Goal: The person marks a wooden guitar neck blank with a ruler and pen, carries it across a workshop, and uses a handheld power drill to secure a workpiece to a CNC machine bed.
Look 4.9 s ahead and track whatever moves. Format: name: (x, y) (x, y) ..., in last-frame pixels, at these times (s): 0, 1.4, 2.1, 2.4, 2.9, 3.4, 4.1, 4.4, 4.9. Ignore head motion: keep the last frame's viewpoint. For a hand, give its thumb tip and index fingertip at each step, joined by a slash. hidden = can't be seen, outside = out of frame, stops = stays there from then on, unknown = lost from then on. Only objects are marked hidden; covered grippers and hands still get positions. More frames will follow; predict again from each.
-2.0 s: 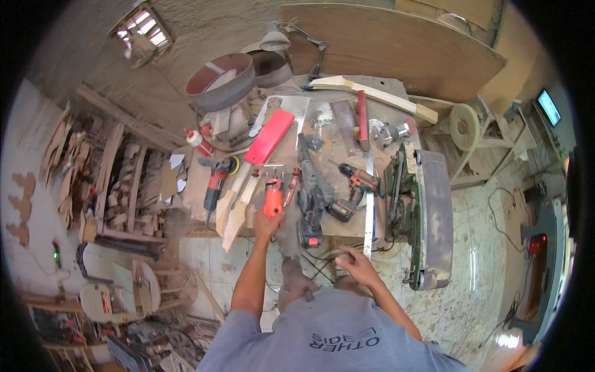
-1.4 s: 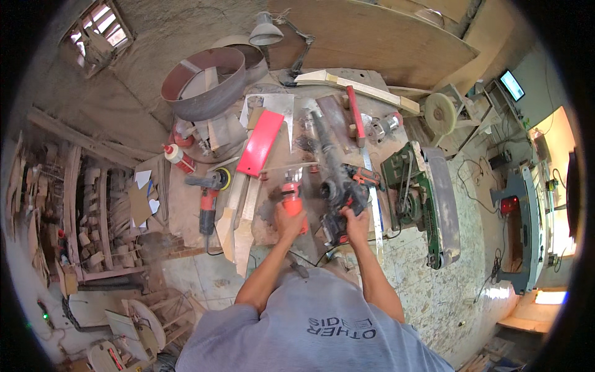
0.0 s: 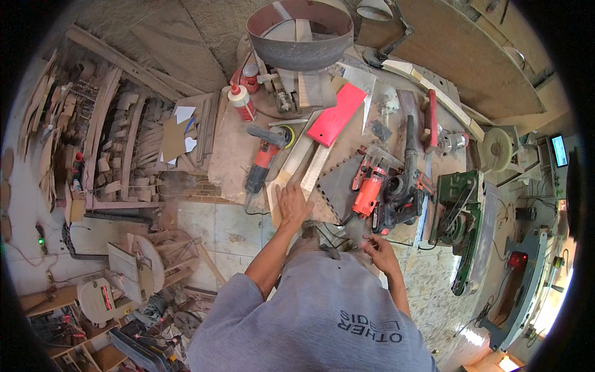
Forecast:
wooden guitar neck blank: (313, 171) (341, 180) (347, 180) (346, 182) (361, 174) (362, 198) (367, 206) (366, 197) (350, 187)
long steel ruler: (424, 209) (424, 209) (424, 209) (424, 209) (424, 209) (424, 209) (418, 201) (424, 201) (425, 240)
left hand: (309, 203)/(297, 185) (320, 214)/(326, 208) (324, 219)/(332, 218) (318, 217)/(329, 217) (324, 202)/(357, 218) (344, 219)/(357, 237) (338, 233)/(346, 238) (332, 228)/(338, 233) (328, 228)/(317, 218)
right hand: (362, 245)/(364, 239) (335, 181)/(333, 185) (343, 176)/(338, 177) (337, 176)/(334, 175) (355, 170)/(335, 173) (403, 204)/(393, 207) (410, 213)/(423, 206) (416, 212)/(421, 211) (426, 258)/(425, 261)

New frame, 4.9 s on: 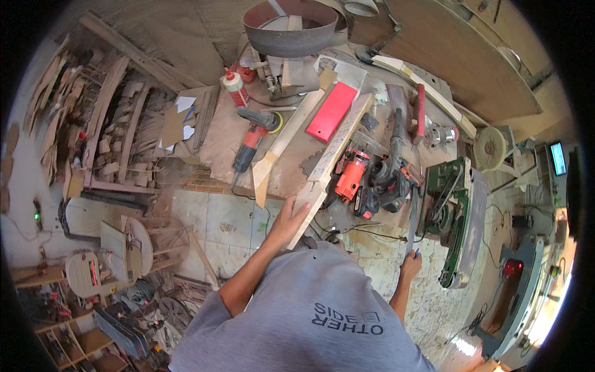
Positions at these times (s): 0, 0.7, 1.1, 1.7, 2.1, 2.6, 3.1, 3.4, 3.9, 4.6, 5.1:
wooden guitar neck blank: (327, 162) (331, 162) (306, 160) stops
long steel ruler: (413, 232) (385, 249) (343, 245) (352, 227) (350, 228) (351, 228) (357, 232) (362, 233) (352, 230) stops
blue pen: (416, 253) (393, 279) (380, 265) (388, 231) (388, 233) (408, 212) (320, 195) (345, 182) (310, 202) (318, 197) (316, 196)
left hand: (307, 205)/(298, 198) (308, 217)/(297, 196) (277, 191)/(289, 205) (277, 192)/(290, 207) (286, 203)/(284, 190) (286, 203)/(286, 190) stops
right hand: (414, 250)/(413, 254) (389, 268)/(385, 283) (366, 260)/(377, 273) (372, 231)/(388, 237) (372, 232)/(388, 239) (403, 209)/(401, 208) (320, 189)/(318, 194) (336, 186)/(331, 184) (308, 201)/(303, 186) (295, 198)/(298, 198) (295, 197)/(297, 198)

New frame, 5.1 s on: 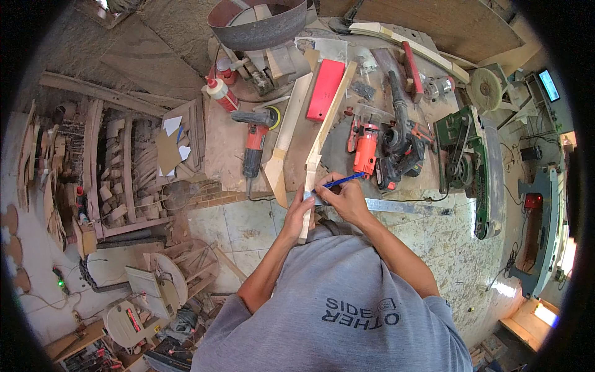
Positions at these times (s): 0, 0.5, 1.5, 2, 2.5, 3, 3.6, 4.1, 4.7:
wooden guitar neck blank: (316, 150) (316, 149) (315, 149) (315, 148) (315, 143) (329, 145) (342, 153) (356, 151) (352, 151)
long steel ruler: (381, 205) (381, 205) (380, 206) (383, 207) (420, 190) (422, 181) (423, 184) (431, 187) (431, 187)
blue pen: (339, 181) (340, 181) (338, 182) (358, 177) (427, 211) (421, 183) (431, 159) (400, 179) (389, 168)
left hand: (311, 199)/(309, 185) (311, 200)/(309, 184) (310, 199)/(308, 184) (310, 198)/(307, 182) (288, 190)/(310, 199) (307, 194)/(327, 201) (328, 197)/(347, 200) (348, 192)/(365, 197) (347, 192)/(360, 196)
right hand: (318, 189)/(320, 189) (319, 188)/(320, 188) (319, 188)/(320, 188) (334, 178)/(335, 180) (421, 193)/(416, 196) (424, 179)/(425, 175) (432, 150)/(434, 143) (379, 180)/(375, 174) (368, 170)/(365, 167)

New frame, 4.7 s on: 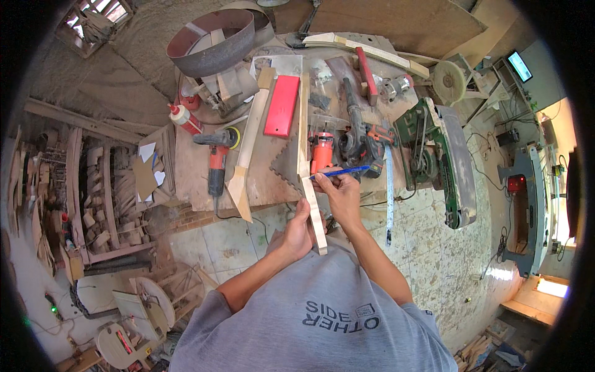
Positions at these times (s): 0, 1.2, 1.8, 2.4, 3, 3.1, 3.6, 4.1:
blue pen: (340, 172) (348, 193) (356, 225) (354, 221) (357, 232) (357, 232) (354, 227) (353, 153)
right hand: (319, 176)/(317, 174) (325, 199)/(324, 198) (333, 227)/(331, 226) (331, 230)/(330, 229) (332, 239)/(332, 237) (332, 240)/(332, 239) (330, 235)/(330, 231) (329, 156)/(326, 155)

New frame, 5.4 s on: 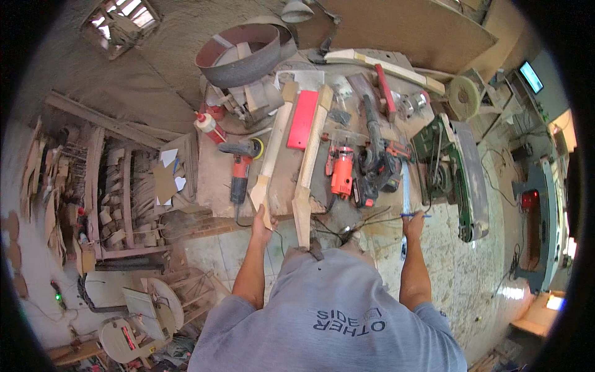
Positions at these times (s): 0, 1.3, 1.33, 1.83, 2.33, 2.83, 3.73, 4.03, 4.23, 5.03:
wooden guitar neck blank: (271, 155) (276, 167) (276, 168) (272, 167) (271, 165) (278, 161) (275, 161) (276, 162) (275, 162) (270, 165)
long steel ruler: (406, 200) (371, 230) (368, 230) (357, 218) (356, 208) (362, 207) (353, 204) (354, 204) (353, 206) (349, 210)
blue pen: (415, 216) (406, 251) (406, 248) (404, 217) (403, 202) (409, 201) (409, 197) (410, 196) (408, 195) (326, 214)
left hand: (258, 204)/(271, 208) (270, 215)/(285, 212) (269, 214)/(286, 213) (262, 211)/(268, 199) (268, 210)/(262, 196) (276, 216)/(270, 196) (279, 218)/(276, 211) (281, 218)/(276, 211) (279, 218)/(276, 212) (265, 211)/(269, 208)
right hand: (404, 216)/(416, 210) (395, 240)/(405, 248) (392, 238)/(405, 246) (387, 219)/(406, 216) (385, 205)/(405, 202) (392, 203)/(410, 200) (392, 199)/(411, 195) (391, 198)/(410, 195) (389, 205)/(403, 190) (321, 220)/(303, 203)

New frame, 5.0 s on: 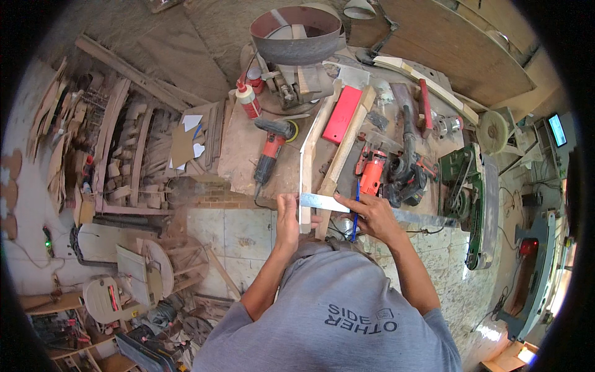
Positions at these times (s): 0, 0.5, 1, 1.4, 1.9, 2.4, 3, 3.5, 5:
wooden guitar neck blank: (307, 151) (316, 151) (335, 150) (337, 149) (338, 151) (338, 150) (337, 148) (338, 148) (319, 147)
long steel ruler: (389, 214) (399, 195) (407, 202) (419, 205) (414, 205) (416, 204) (414, 204) (414, 204) (427, 204)
blue pen: (356, 212) (370, 203) (384, 203) (391, 205) (388, 208) (405, 202) (378, 200) (377, 198) (432, 212)
left hand: (295, 196)/(298, 194) (306, 192)/(328, 196) (323, 193)/(341, 196) (343, 200)/(342, 196) (343, 201)/(341, 202) (342, 200)/(341, 201) (340, 202)/(342, 200) (340, 201)/(342, 201) (300, 193)/(320, 192)
right hand: (348, 217)/(337, 196) (366, 209)/(350, 190) (374, 213)/(365, 191) (382, 213)/(371, 193) (378, 215)/(370, 195) (382, 193)/(377, 182) (353, 196)/(356, 198) (352, 196)/(354, 198) (429, 194)/(426, 194)

